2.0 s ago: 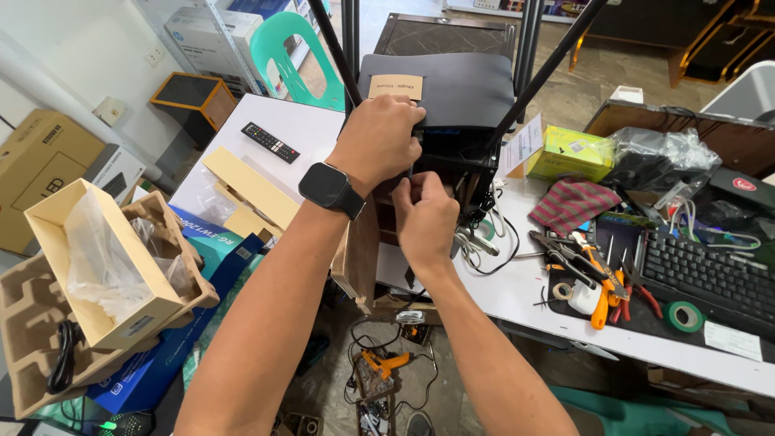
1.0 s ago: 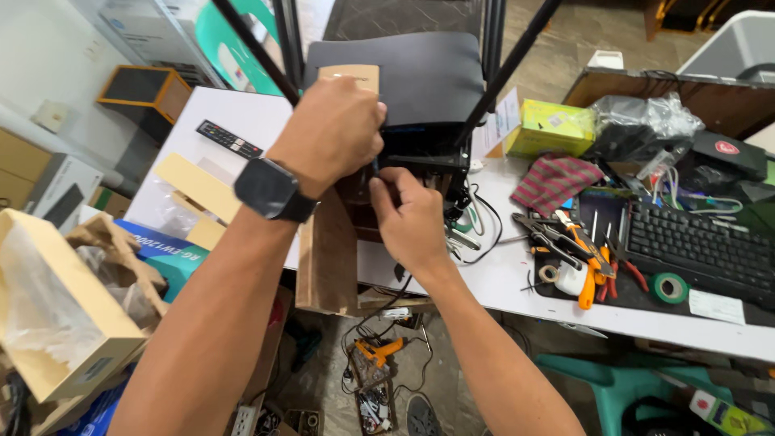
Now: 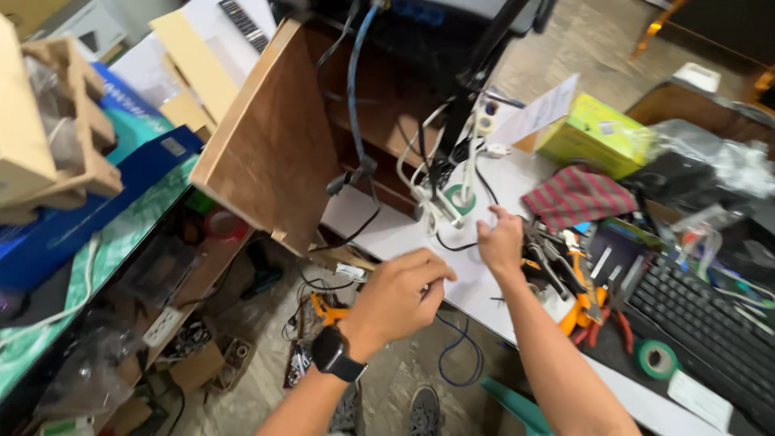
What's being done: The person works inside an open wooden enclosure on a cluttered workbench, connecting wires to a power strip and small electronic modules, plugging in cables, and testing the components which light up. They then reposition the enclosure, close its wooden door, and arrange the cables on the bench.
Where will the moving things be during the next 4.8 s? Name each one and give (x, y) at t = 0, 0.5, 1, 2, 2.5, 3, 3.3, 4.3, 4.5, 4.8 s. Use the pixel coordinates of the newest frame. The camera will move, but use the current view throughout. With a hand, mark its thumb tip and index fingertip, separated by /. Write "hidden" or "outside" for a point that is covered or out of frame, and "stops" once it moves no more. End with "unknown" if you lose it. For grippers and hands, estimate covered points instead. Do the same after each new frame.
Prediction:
black power cord with white plug: (466, 246) (461, 272) (403, 302) (425, 277) (433, 266) (437, 266) (441, 263) (425, 271) stops
left hand: (439, 282)/(450, 278) (424, 294)/(426, 282) (415, 291)/(416, 269) (408, 319)/(413, 298) (411, 306)/(420, 274) (410, 310)/(421, 276) (409, 308)/(421, 273) (412, 292)/(422, 277) (414, 274)/(421, 269) (415, 262)/(397, 227)
right hand: (484, 223)/(495, 208) (488, 238)/(502, 223) (428, 354)/(434, 337) (466, 307)/(461, 306) (472, 298)/(466, 295) (469, 292)/(463, 291) (468, 295)/(463, 291) (450, 265)/(451, 256) (444, 265)/(445, 255) (442, 264)/(443, 254)

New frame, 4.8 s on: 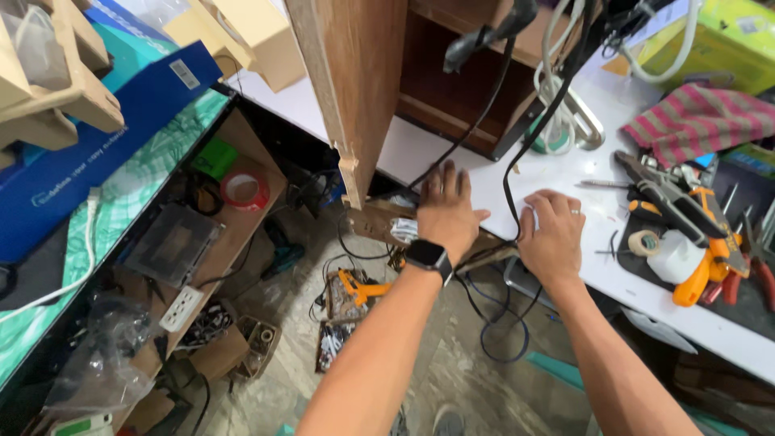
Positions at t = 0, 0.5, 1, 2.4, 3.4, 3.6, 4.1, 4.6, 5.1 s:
left hand: (486, 213)/(463, 171) (487, 211)/(464, 168) (486, 209)/(462, 165) (463, 227)/(468, 205) (463, 246)/(471, 207) (463, 244)/(471, 205) (467, 239)/(471, 202) (468, 236)/(471, 200) (469, 233)/(471, 199)

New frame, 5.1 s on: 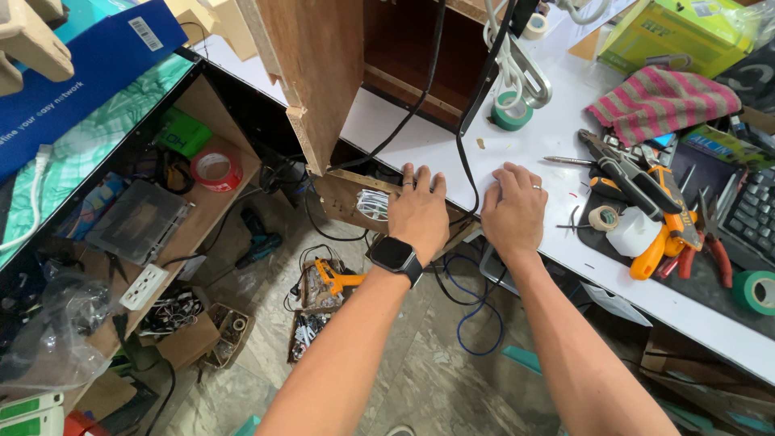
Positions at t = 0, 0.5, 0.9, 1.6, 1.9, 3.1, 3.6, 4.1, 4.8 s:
wooden enclosure: (418, 58) (418, 58) (418, 58) (418, 58) (418, 58) outside (571, 21) outside outside
plywood enclosure door: (315, 73) (315, 73) (315, 73) (315, 73) (315, 73) outside outside outside outside
left hand: (435, 210)/(437, 176) (438, 203)/(438, 174) (436, 206)/(438, 175) (431, 210)/(438, 175) (393, 167)/(392, 134) (268, 57)/(244, 24) (256, 3)/outside (410, 46)/outside (450, 71)/outside
right hand: (495, 186)/(494, 175) (496, 186)/(495, 175) (495, 186)/(495, 175) (497, 188)/(494, 179) (500, 188)/(497, 179) (512, 110)/(516, 114) (554, 127)/(552, 124) (546, 104)/(550, 100) (468, 82)/(463, 39)

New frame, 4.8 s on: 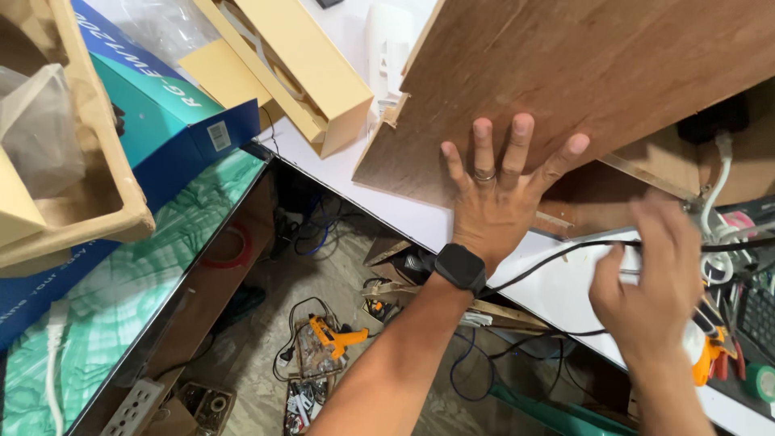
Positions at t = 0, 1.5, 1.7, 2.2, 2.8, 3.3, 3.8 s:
plywood enclosure door: (533, 85) (524, 112) (519, 110) (518, 106) (514, 126) (496, 168) (504, 255)
left hand: (578, 212)/(575, 149) (519, 204)/(536, 163) (517, 206)/(540, 162) (517, 204)/(538, 161) (516, 209)/(531, 176) (497, 291)/(508, 256) (475, 352)/(477, 318)
right hand: (628, 249)/(643, 217) (645, 183)/(648, 178) (643, 186)/(648, 177) (637, 185)/(646, 172) (622, 204)/(647, 178) (562, 332)/(563, 323) (532, 375)/(524, 368)

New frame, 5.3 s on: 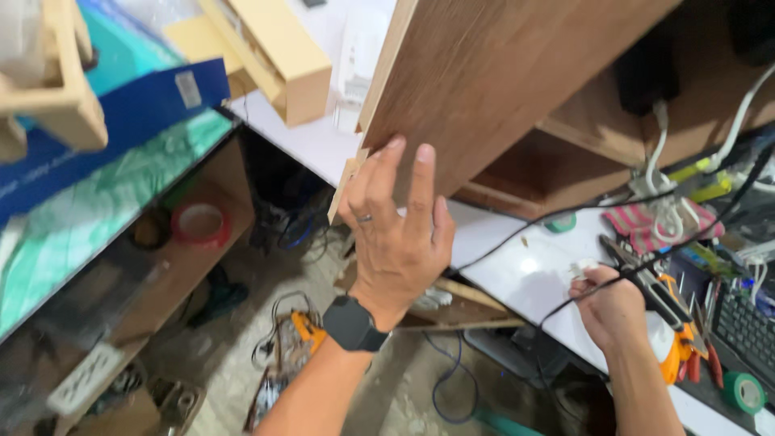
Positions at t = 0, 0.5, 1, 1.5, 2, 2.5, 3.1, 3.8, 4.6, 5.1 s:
plywood enclosure door: (478, 85) (485, 94) (476, 91) (458, 91) (448, 100) (447, 95) (449, 94) (449, 92) (452, 90) (465, 85)
black power cord with white plug: (575, 299) (590, 320) (591, 287) stops
left hand: (435, 203)/(430, 153) (502, 186)/(535, 150) (516, 194)/(527, 155) (525, 194)/(535, 152) stops
right hand: (591, 269)/(588, 270) (612, 308)/(617, 324) (605, 176)/(613, 179) (630, 82)/(661, 57) unknown

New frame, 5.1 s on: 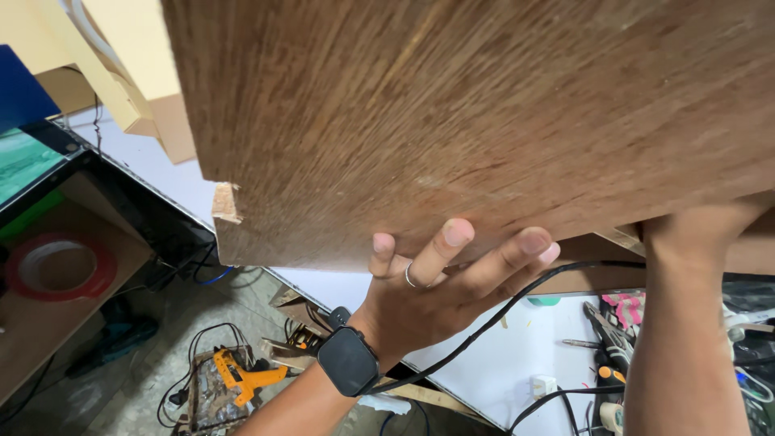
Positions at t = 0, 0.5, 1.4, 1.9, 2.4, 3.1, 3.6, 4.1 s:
plywood enclosure door: (442, 121) (459, 120) (465, 119) (466, 119) (463, 115) (426, 141) (386, 137) (405, 134)
left hand: (508, 281)/(541, 241) (501, 279)/(540, 240) (500, 282)/(536, 250) (501, 280)/(541, 247) (502, 284)/(538, 248) (593, 287)/(636, 243) (560, 243)/(557, 209) (557, 237)/(565, 219)

